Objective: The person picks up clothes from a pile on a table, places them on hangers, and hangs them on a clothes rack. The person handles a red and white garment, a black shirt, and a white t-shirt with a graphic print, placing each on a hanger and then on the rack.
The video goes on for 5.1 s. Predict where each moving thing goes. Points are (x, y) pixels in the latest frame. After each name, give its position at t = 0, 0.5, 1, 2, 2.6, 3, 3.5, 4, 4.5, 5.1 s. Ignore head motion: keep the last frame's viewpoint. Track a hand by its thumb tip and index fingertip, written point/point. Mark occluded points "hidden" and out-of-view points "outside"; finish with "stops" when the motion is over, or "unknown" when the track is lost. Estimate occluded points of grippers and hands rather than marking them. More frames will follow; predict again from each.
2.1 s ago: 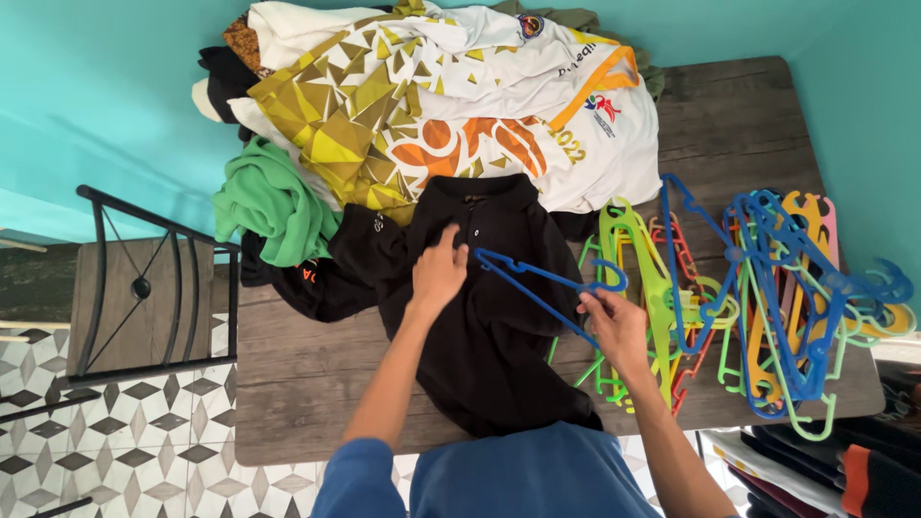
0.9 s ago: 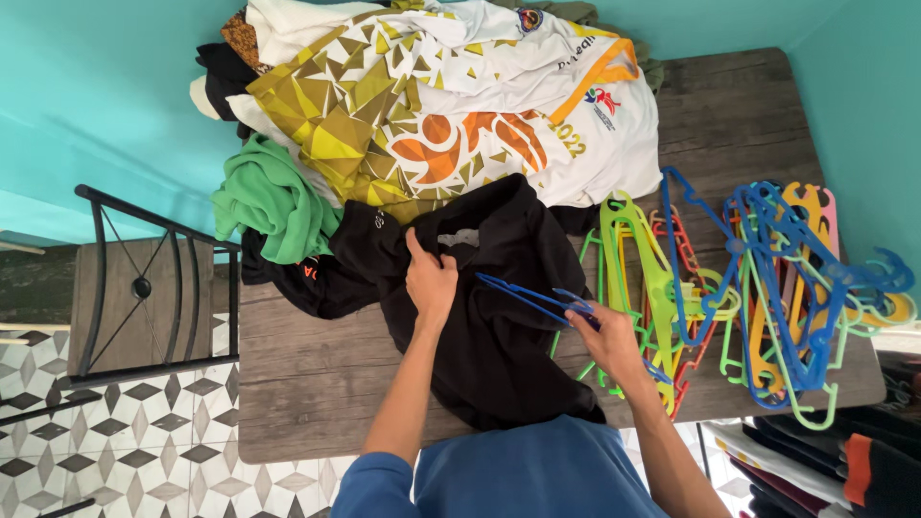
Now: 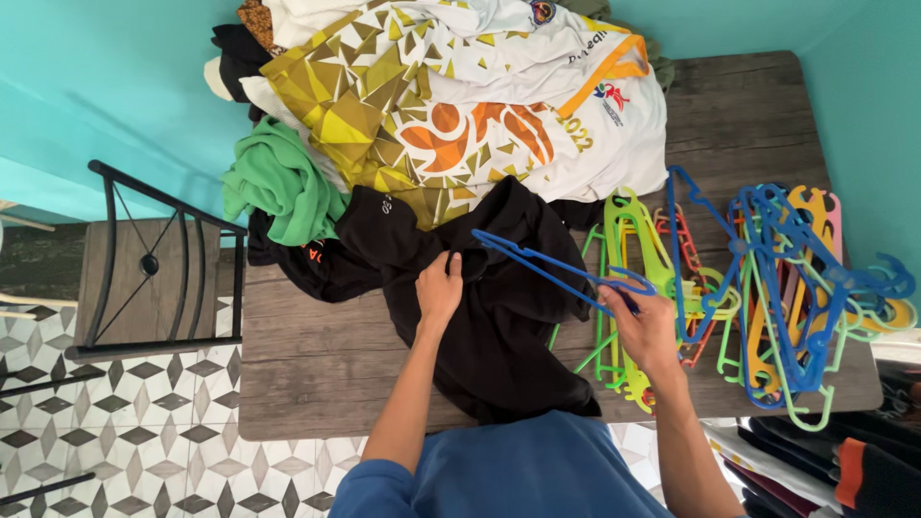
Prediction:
blue plastic hanger: (583, 283) (566, 284) (541, 271) (537, 245) (495, 197) (488, 194) (486, 197) (479, 207) (470, 219) (478, 232)
left hand: (456, 254)/(453, 255) (469, 248)/(464, 232) (501, 263)/(496, 236) (477, 265)/(480, 252) (446, 228)/(441, 213) (447, 219)/(438, 213) (446, 212)/(438, 211) (438, 218)/(430, 216) (443, 234)/(427, 231) (451, 243)/(447, 231)
right hand: (603, 292)/(602, 284) (563, 285)/(565, 278) (538, 266)/(541, 262) (514, 254)/(514, 253) (523, 238)/(526, 235) (509, 228)/(525, 216) (548, 236)/(537, 238) (588, 233)/(584, 237) (593, 226)/(589, 240) (509, 264)/(511, 256)

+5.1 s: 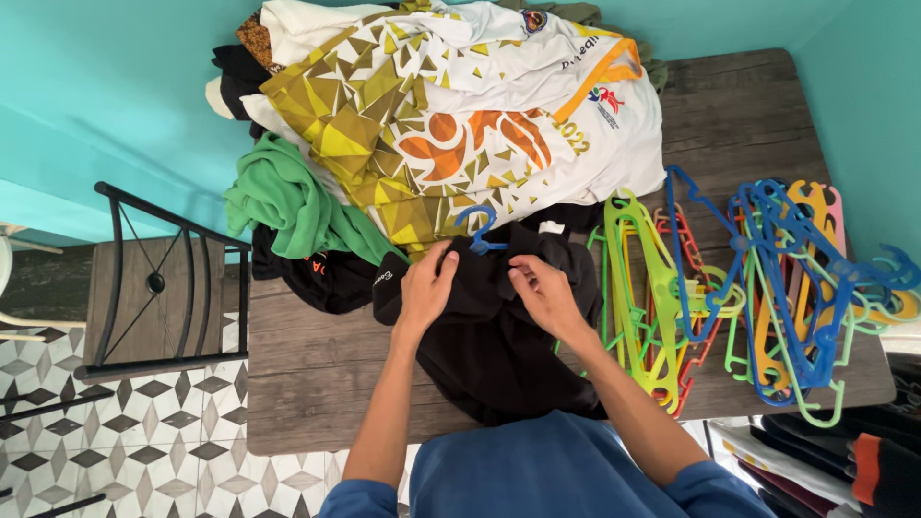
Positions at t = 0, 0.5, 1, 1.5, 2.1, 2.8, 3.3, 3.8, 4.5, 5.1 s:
black polo shirt: (492, 319) (490, 319) (497, 326) (499, 336) (507, 343) stops
blue plastic hanger: (481, 240) (474, 247) (483, 257) stops
left hand: (454, 253)/(450, 241) (434, 253)/(435, 249) (441, 272)/(436, 268) (467, 288)/(456, 270) (497, 298)/(495, 290) (493, 295)/(491, 284) (494, 291)/(493, 287) (504, 294)/(502, 288) stops
right hand: (513, 272)/(515, 264) (544, 264)/(550, 255) (545, 262)/(550, 258) (510, 294)/(518, 285) (523, 300)/(526, 285) (522, 295)/(528, 297) (525, 295)/(522, 293) (513, 298)/(517, 291) (523, 299)/(517, 292) (512, 304)/(516, 295)

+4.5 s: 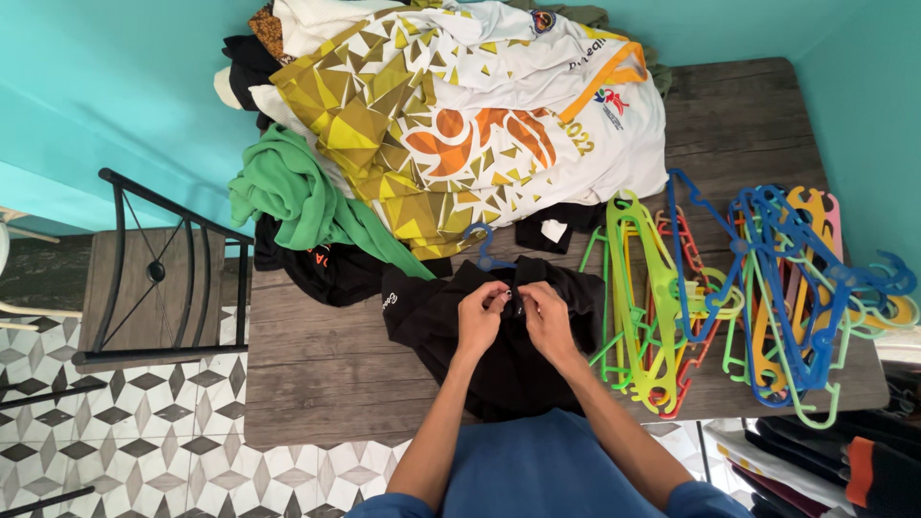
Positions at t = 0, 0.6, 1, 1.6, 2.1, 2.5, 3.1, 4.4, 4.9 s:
blue plastic hanger: (485, 259) (485, 259) (485, 259) (485, 259) (485, 259) (485, 259) (485, 259) (520, 246) (519, 251)
left hand: (506, 294)/(507, 287) (508, 297)/(509, 290) (515, 296)/(509, 288) (509, 295)/(504, 286) (508, 294)/(505, 288) (507, 294)/(502, 286) (510, 304)/(498, 280) (468, 279)/(458, 255) (453, 297)/(444, 271)
right hand: (527, 297)/(521, 289) (516, 302)/(520, 293) (516, 301)/(520, 293) (515, 298)/(519, 293) (514, 296)/(520, 291) (515, 293)/(517, 293) (516, 301)/(513, 298) (548, 268)/(553, 252) (547, 274)/(551, 255)

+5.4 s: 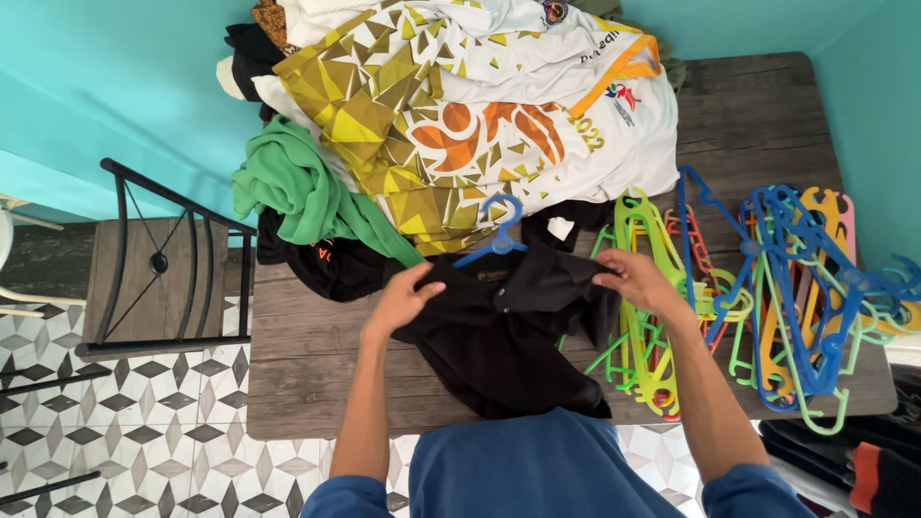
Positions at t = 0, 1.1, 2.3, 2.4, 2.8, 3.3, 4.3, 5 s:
black polo shirt: (501, 324) (506, 298) (506, 293) (511, 290) (566, 285) (637, 332) outside outside
blue plastic hanger: (501, 242) (453, 203) (445, 224) (443, 222) (475, 220) (560, 254) (715, 449) (759, 515)
left hand: (442, 285)/(433, 265) (416, 267)/(409, 267) (434, 304)/(430, 306) (434, 307)/(432, 309) (460, 330)/(465, 315) (518, 367)/(524, 355) (589, 496)/(595, 478) outside/(636, 490)
right hand: (591, 280)/(591, 258) (617, 275)/(640, 256) (547, 350)/(549, 323) (569, 339)/(570, 314) (651, 344)/(650, 306) (718, 416)/(709, 352) outside outside

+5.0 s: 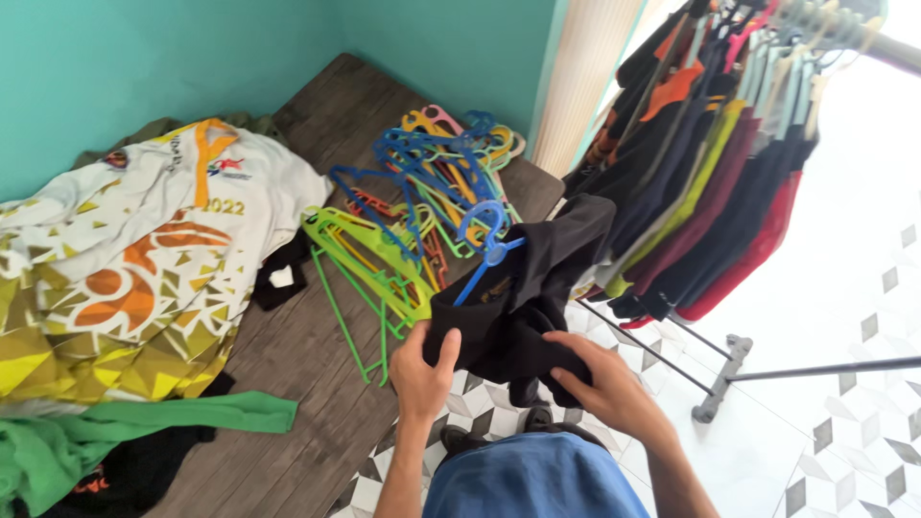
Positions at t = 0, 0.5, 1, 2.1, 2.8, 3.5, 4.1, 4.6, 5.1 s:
black polo shirt: (525, 305) (519, 301) (577, 321) (665, 303) (667, 266) (782, 294) outside (904, 275) (856, 239)
blue plastic hanger: (494, 253) (475, 256) (564, 275) (713, 255) (710, 216) (857, 240) outside outside outside
left hand: (454, 332)/(444, 320) (429, 324)/(415, 331) (479, 317)/(462, 309) (595, 267)/(582, 248) (606, 234)/(601, 202) (702, 251)/(700, 226) (835, 214)/(815, 162) (848, 152)/(819, 94) (818, 164)/(795, 123)
right hand: (554, 373)/(546, 334) (568, 390)/(539, 363) (608, 385)/(599, 366) (728, 342)/(717, 292) (721, 291)/(720, 275) (854, 321)/(849, 302) outside outside outside

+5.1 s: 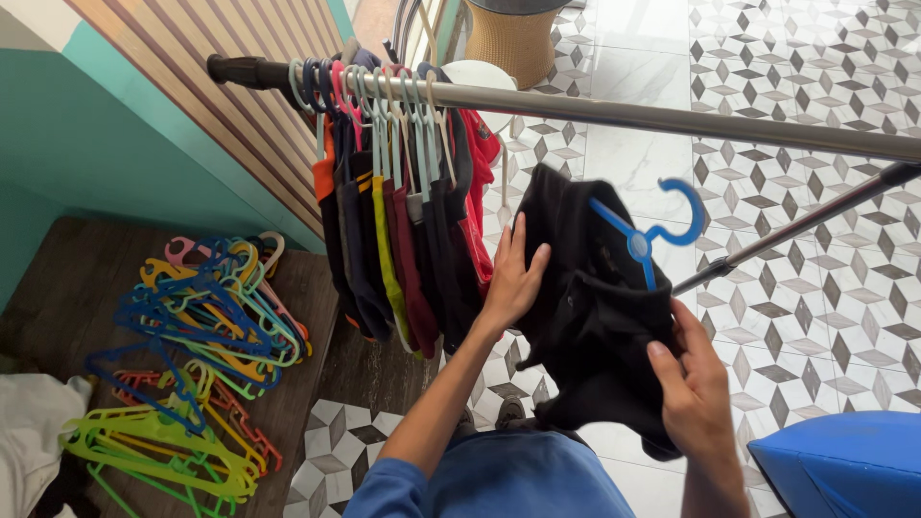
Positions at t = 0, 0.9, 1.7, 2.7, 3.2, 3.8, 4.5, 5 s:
black polo shirt: (597, 317) (546, 260) (535, 245) (532, 246) (528, 256) (528, 257) (474, 278) (467, 286)
blue plastic hanger: (639, 245) (571, 159) (556, 157) (556, 157) (556, 166) (545, 163) (451, 167) (437, 170)
left hand: (546, 249)/(518, 214) (529, 321)/(517, 287) (558, 326)/(543, 321) (490, 275)/(479, 274) (421, 136)/(411, 144) (424, 133)/(414, 140) (427, 140)/(420, 145) (419, 149)/(415, 149)
right hand: (655, 345)/(664, 298) (569, 250)/(589, 206) (550, 261)/(574, 230) (543, 306)/(564, 306) (570, 151)/(587, 150) (561, 128)/(572, 136) (450, 121)/(458, 128) (428, 130)/(441, 133)

